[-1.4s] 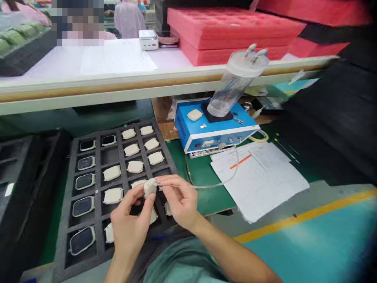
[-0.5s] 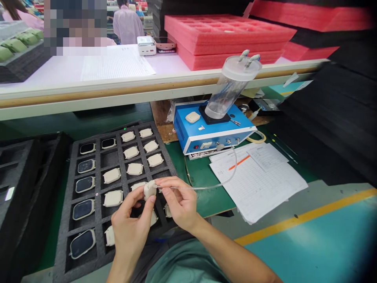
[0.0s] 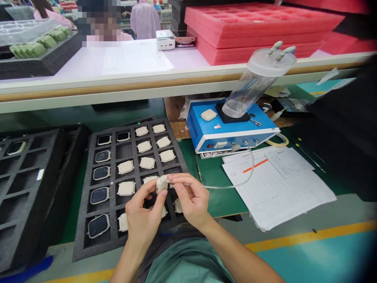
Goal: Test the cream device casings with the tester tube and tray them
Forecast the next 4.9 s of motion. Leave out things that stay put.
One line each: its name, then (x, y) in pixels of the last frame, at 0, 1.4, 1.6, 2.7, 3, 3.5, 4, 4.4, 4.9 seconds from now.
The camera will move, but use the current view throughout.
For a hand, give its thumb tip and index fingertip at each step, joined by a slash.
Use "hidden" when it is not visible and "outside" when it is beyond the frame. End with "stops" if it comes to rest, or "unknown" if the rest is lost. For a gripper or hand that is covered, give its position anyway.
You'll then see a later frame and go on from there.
cream watch casing: (162, 184) (162, 183) (158, 183) (125, 153) stops
cream watch casing: (123, 136) (123, 136) (123, 136) (157, 185) (157, 183) (158, 182) stops
left hand: (163, 191)/(160, 181) (164, 189)/(160, 180) (153, 186)/(152, 175) (159, 187)/(157, 181) (158, 184)/(152, 178) (161, 187)/(154, 181) stops

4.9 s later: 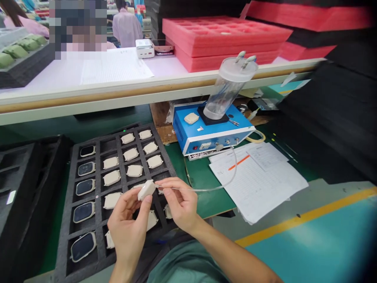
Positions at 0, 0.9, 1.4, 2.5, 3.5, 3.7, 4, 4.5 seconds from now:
clear tester tube: (219, 188) (219, 188) (219, 188) (219, 187) (217, 195) (219, 195) (220, 195) (216, 195)
cream watch casing: (146, 189) (146, 190) (147, 190) (147, 190) (124, 171) (109, 150) stops
left hand: (150, 196)/(142, 190) (151, 195)/(142, 190) (150, 195)/(141, 189) (150, 196)/(142, 189) (122, 173)/(122, 162) (100, 145)/(105, 145) (82, 181)/(85, 174) (77, 250)/(81, 230)
right hand: (166, 189)/(160, 189) (166, 189)/(159, 188) (165, 189)/(159, 188) (166, 189)/(160, 188) (167, 193)/(161, 194) (164, 196)/(157, 198) stops

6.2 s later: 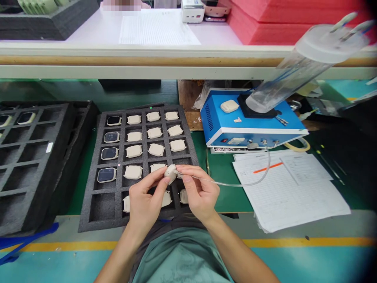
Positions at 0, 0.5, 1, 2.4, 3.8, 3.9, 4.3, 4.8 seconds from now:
clear tester tube: (246, 185) (249, 181) (251, 180) (249, 184) (247, 194) (248, 195) (252, 189) (252, 189)
cream watch casing: (170, 172) (168, 170) (168, 170) (169, 172) (104, 207) stops
cream watch casing: (107, 175) (107, 175) (107, 175) (107, 175) (107, 175) (109, 178) (144, 173) (162, 169)
left hand: (169, 178)/(168, 168) (168, 175)/(166, 167) (168, 174)/(166, 166) (168, 177)/(166, 167) (97, 195)/(107, 186) (107, 186)/(114, 179) (134, 171)/(137, 162) (163, 173)/(157, 165)
right hand: (186, 176)/(180, 173) (185, 173)/(179, 170) (185, 172)/(179, 170) (185, 173)/(179, 172) (184, 181)/(181, 181) (184, 182)/(180, 181) (185, 177)/(179, 178) (188, 176)/(183, 174)

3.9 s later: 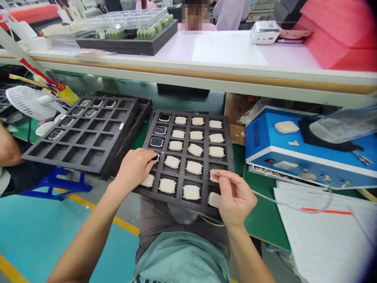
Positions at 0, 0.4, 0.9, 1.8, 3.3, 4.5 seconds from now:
clear tester tube: (295, 208) (301, 204) (301, 205) (297, 202) (303, 201) (303, 201)
cream watch casing: (154, 156) (184, 161) (202, 161) stops
left hand: (152, 161)/(157, 158) (180, 155)/(180, 150) (204, 164)/(199, 156) (209, 168)/(201, 161) stops
right hand: (221, 178)/(217, 177) (223, 174)/(219, 172) (227, 174)/(224, 170) (227, 174)/(223, 169) (229, 170)/(224, 166) (227, 169)/(224, 165)

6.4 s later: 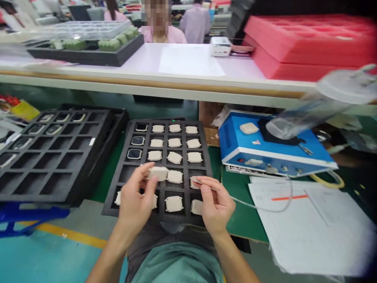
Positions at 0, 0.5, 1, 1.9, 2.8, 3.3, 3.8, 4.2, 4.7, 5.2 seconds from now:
clear tester tube: (265, 209) (263, 210) (268, 208) (265, 203) (265, 202) (266, 202) (267, 203) (266, 202) (267, 201) (270, 201)
cream watch casing: (158, 174) (131, 175) stops
cream watch casing: (134, 154) (134, 154) (159, 165) (184, 174) stops
left hand: (156, 176)/(154, 165) (119, 167)/(124, 158) (160, 164)/(159, 156) (189, 178)/(181, 171) (190, 178)/(183, 171) stops
right hand: (206, 186)/(201, 185) (199, 188)/(196, 188) (202, 185)/(197, 184) (203, 184)/(200, 179) stops

